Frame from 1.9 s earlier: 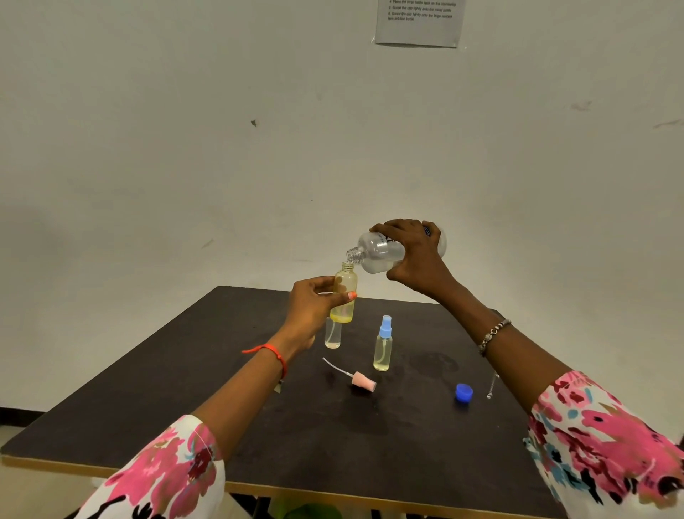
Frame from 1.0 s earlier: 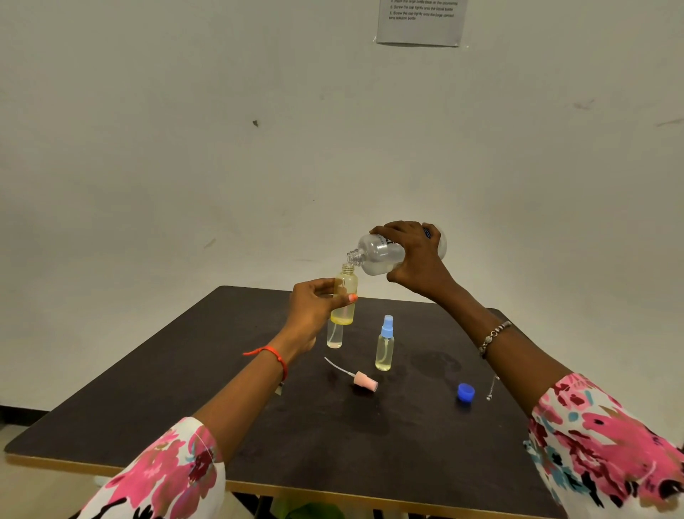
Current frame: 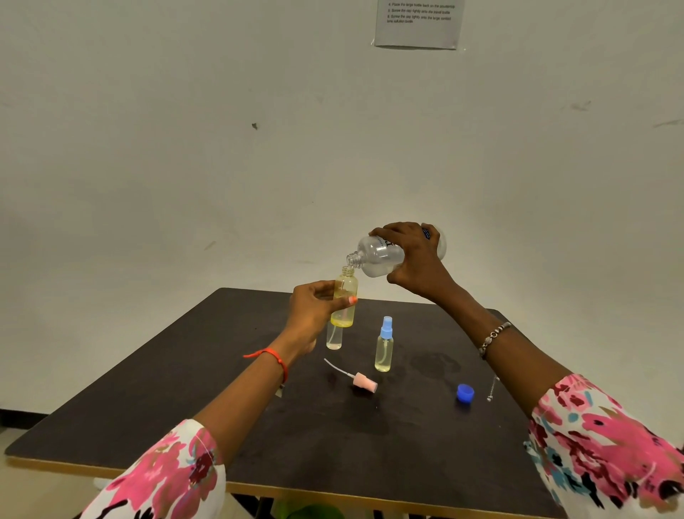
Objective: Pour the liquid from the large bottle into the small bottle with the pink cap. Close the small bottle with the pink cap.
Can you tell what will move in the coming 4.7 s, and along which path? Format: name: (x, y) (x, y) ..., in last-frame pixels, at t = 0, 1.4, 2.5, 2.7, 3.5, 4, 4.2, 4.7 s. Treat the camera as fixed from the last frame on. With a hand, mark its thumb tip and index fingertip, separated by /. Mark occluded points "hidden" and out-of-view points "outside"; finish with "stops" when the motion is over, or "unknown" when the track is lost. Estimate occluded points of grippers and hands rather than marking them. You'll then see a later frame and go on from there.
large clear plastic bottle: (398, 250) (397, 251) (398, 254) (398, 253) (398, 257) (402, 274) (424, 292) (436, 336)
small bottle of yellow liquid: (344, 300) (343, 300) (345, 303) (344, 303) (345, 305) (349, 307) (345, 313) (346, 321)
left hand: (354, 299)/(342, 283) (354, 300)/(341, 285) (355, 302)/(343, 287) (355, 303)/(343, 288) (356, 305)/(342, 288) (358, 309)/(346, 293) (356, 316)/(343, 300) (355, 323)/(343, 308)
right hand: (385, 269)/(374, 238) (385, 270)/(372, 236) (385, 272)/(373, 239) (386, 272)/(373, 239) (386, 276)/(373, 243) (388, 282)/(403, 249) (411, 291)/(431, 273) (420, 335)/(442, 320)

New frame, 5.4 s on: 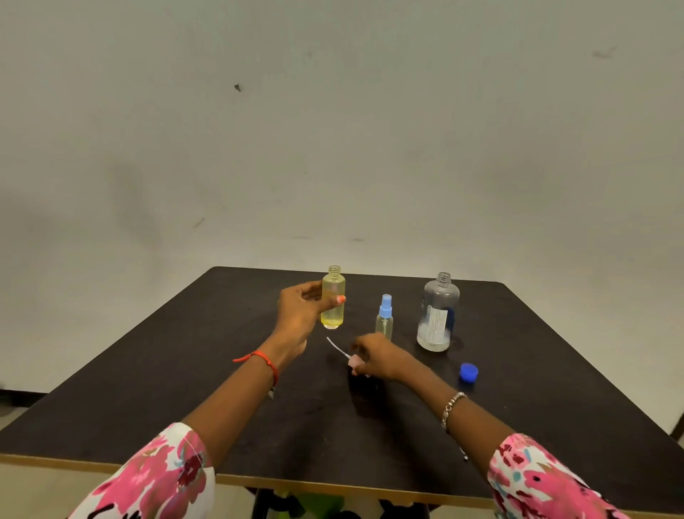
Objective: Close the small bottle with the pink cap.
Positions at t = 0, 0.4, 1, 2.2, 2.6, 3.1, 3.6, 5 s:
small bottle of yellow liquid: (332, 300) (332, 294) (346, 290) (343, 290) (342, 290) (344, 291) (340, 291) (334, 285)
pink spray cap with tube: (357, 364) (390, 259) (384, 207) (347, 249) (347, 250) (349, 252) (343, 253) (335, 244)
left hand: (345, 300)/(330, 283) (345, 296)/(331, 279) (357, 290)/(342, 272) (354, 287)/(342, 272) (352, 288)/(340, 274) (354, 289)/(342, 275) (349, 290)/(338, 274) (342, 283)/(336, 267)
right hand: (354, 369)/(352, 349) (391, 243)/(387, 248) (375, 205)/(376, 217) (340, 247)/(343, 244) (333, 260)/(349, 260) (328, 253)/(353, 263) (336, 266)/(341, 264) (326, 254)/(334, 259)

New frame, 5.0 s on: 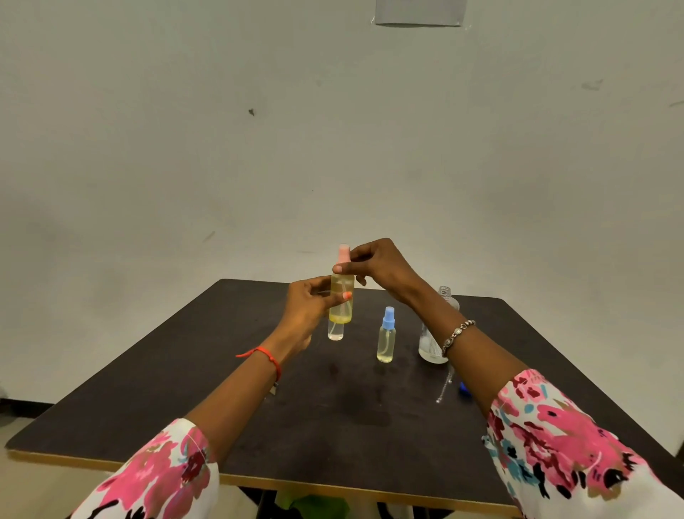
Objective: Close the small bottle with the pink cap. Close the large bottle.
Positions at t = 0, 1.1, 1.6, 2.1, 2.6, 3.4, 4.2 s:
small bottle of yellow liquid: (341, 296) (306, 321) (293, 344) stops
pink spray cap with tube: (343, 258) (311, 290) (295, 315) stops
blue screw cap: (464, 388) (464, 388) (464, 388) (464, 388) (464, 388) (466, 275) (446, 284)
left hand: (348, 294)/(343, 280) (317, 322)/(312, 307) (298, 385)/(274, 372) (294, 388)/(272, 359) (356, 394)/(335, 389) (461, 312)/(423, 278) (456, 310)/(444, 293)
right hand: (334, 267)/(341, 272) (299, 295)/(307, 297) (283, 324)/(294, 324) (280, 326)/(294, 321) (429, 298)/(432, 314) (458, 277)/(463, 270) (436, 287)/(446, 286)

